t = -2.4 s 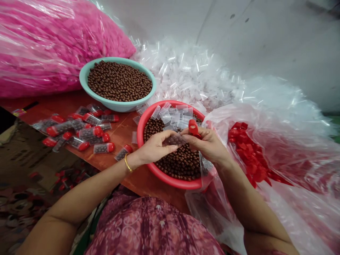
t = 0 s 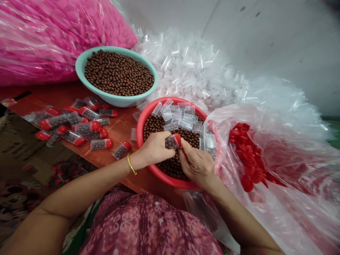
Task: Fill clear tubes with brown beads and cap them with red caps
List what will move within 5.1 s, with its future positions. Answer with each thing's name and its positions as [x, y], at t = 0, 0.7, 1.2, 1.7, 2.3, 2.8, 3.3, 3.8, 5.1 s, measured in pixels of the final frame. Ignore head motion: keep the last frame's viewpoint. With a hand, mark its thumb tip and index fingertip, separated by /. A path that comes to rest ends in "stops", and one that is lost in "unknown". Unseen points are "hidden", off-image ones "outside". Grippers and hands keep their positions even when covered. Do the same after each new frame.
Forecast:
clear plastic tube: [171, 142] [175, 157] [153, 147] hidden hidden hidden hidden [88, 127] [88, 127]
red cap: [177, 140] [182, 156] [160, 144] hidden hidden hidden hidden [96, 122] [96, 122]
clear plastic tube: hidden hidden hidden hidden hidden [176, 138] [189, 139] [194, 138] [187, 137]
red cap: hidden hidden hidden hidden [253, 179] [263, 176] [284, 181] [261, 158] [196, 134]
left hand: [171, 149]/[168, 148] [174, 162]/[173, 156] [157, 147]/[154, 146] [179, 125]/[183, 121] [211, 142]/[214, 141] [176, 133]/[170, 136] [187, 143]/[186, 143] [196, 147]/[197, 140] [192, 145]/[191, 141]
right hand: [183, 150]/[179, 136] [190, 131]/[167, 118] [209, 139]/[191, 126] [245, 177]/[250, 176] [249, 175]/[247, 173] [258, 180]/[256, 178] [269, 186]/[265, 181] [263, 163]/[256, 166] [200, 140]/[192, 126]

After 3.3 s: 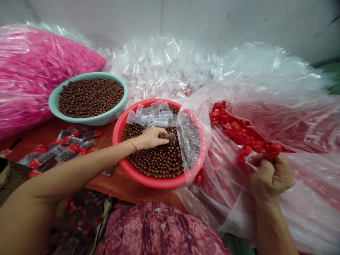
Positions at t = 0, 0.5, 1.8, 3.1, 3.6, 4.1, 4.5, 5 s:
clear plastic tube: [168, 137] [162, 137] [158, 138] [164, 154] [151, 150] hidden hidden hidden
red cap: [273, 151] [226, 137] [164, 132] [169, 152] [159, 146] hidden hidden hidden
left hand: [167, 142]/[167, 141] [164, 145]/[166, 138] [163, 144]/[163, 140] [164, 162]/[162, 158] [150, 152]/[148, 149] unknown
right hand: [260, 161]/[256, 156] [226, 141]/[228, 145] [166, 138]/[160, 125] [169, 120]/[152, 119] [188, 121]/[171, 119] [230, 151]/[245, 160] [240, 153]/[240, 157] [241, 153]/[244, 149]

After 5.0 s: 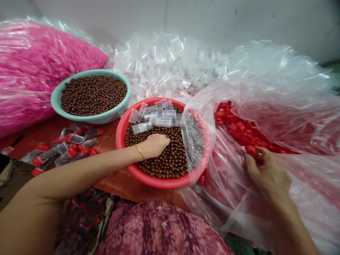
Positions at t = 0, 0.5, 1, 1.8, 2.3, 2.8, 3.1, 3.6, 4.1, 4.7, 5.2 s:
clear plastic tube: [160, 130] [167, 133] [162, 146] [164, 156] [157, 160] [88, 142] [75, 152] stops
red cap: [251, 151] [201, 142] [168, 136] [175, 152] [165, 157] [114, 150] [78, 145] stops
clear plastic tube: [141, 128] [141, 128] [141, 128] [141, 128] [141, 128] [141, 128] [144, 128] [157, 132] [161, 138] [153, 145] [159, 143]
red cap: hidden hidden hidden hidden hidden hidden [245, 144] [247, 142] [170, 133] [171, 97] [244, 153]
left hand: [163, 144]/[163, 147] [170, 143]/[171, 136] [162, 155]/[165, 149] [161, 163]/[156, 162] [158, 165]/[157, 161] [96, 141]/[99, 136] [138, 131]/[140, 131] [155, 140]/[155, 140] [157, 139]/[151, 136] [150, 147]/[154, 145] [152, 142]/[152, 146]

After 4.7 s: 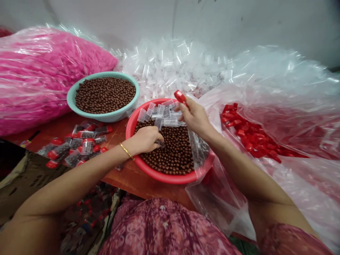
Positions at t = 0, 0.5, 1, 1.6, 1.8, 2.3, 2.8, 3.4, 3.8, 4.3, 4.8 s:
clear plastic tube: [160, 142] [167, 140] [174, 138] [163, 136] [161, 135] [154, 132] [159, 139] [158, 140] [160, 142] [159, 140] [157, 138]
red cap: [180, 96] [251, 151] [247, 143] [225, 144] [204, 140] [176, 149] [172, 127] [177, 130] [174, 129] [179, 134] [172, 132]
left hand: [158, 144]/[161, 143] [159, 139]/[159, 143] [174, 145]/[175, 137] [165, 145]/[167, 135] [165, 144]/[164, 135] [163, 140]/[161, 132] [165, 147]/[165, 139] [162, 148]/[165, 139] [165, 149]/[168, 142] [165, 147]/[166, 141] [164, 144]/[165, 140]
right hand: [179, 105]/[175, 107] [250, 144]/[244, 147] [237, 150]/[234, 149] [210, 147]/[216, 146] [196, 146]/[193, 145] [177, 151]/[181, 155] [166, 133]/[171, 136] [169, 134]/[174, 135] [181, 114]/[178, 124] [172, 135]/[172, 132] [176, 133]/[172, 133]

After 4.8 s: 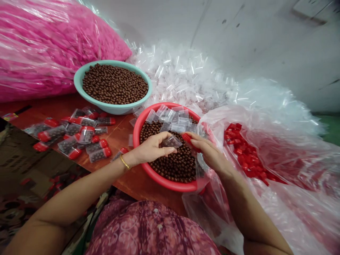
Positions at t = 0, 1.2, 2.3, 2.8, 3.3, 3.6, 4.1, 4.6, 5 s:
clear plastic tube: [173, 142] [168, 141] [171, 157] [159, 151] [96, 132] [90, 132] stops
red cap: [188, 140] [176, 137] [178, 156] [165, 150] [104, 129] [99, 128] stops
clear plastic tube: hidden hidden hidden hidden hidden hidden [163, 138] [177, 144] [179, 144]
red cap: hidden hidden hidden hidden hidden hidden [253, 176] [260, 178] [233, 156]
left hand: [175, 150]/[176, 145] [173, 149]/[171, 143] [170, 166]/[167, 163] [166, 155]/[164, 154] [101, 136]/[96, 132] [154, 131]/[157, 131] [162, 134]/[157, 136] [173, 147]/[174, 147] [182, 152]/[184, 146]
right hand: [188, 140]/[183, 139] [180, 147]/[178, 128] [189, 123]/[162, 120] [203, 122]/[173, 116] [241, 157]/[242, 161] [247, 162]/[249, 161] [248, 179]/[251, 177] [251, 176]/[253, 177] [233, 157]/[230, 154]

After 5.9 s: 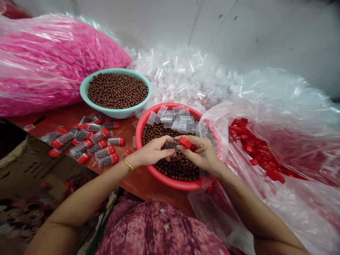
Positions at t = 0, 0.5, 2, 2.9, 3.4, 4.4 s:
clear plastic tube: [171, 144] [171, 147] [170, 147] [167, 156] [170, 162] hidden
red cap: [185, 142] [186, 141] [176, 143] [171, 153] [175, 161] hidden
left hand: [176, 152]/[176, 148] [176, 156]/[176, 153] [176, 153]/[176, 148] [173, 168]/[165, 165] [171, 170]/[167, 166] unknown
right hand: [177, 146]/[174, 147] [174, 148]/[181, 149] [179, 144]/[167, 140] [175, 161]/[174, 157] [173, 134]/[160, 127] [254, 147]/[254, 149]

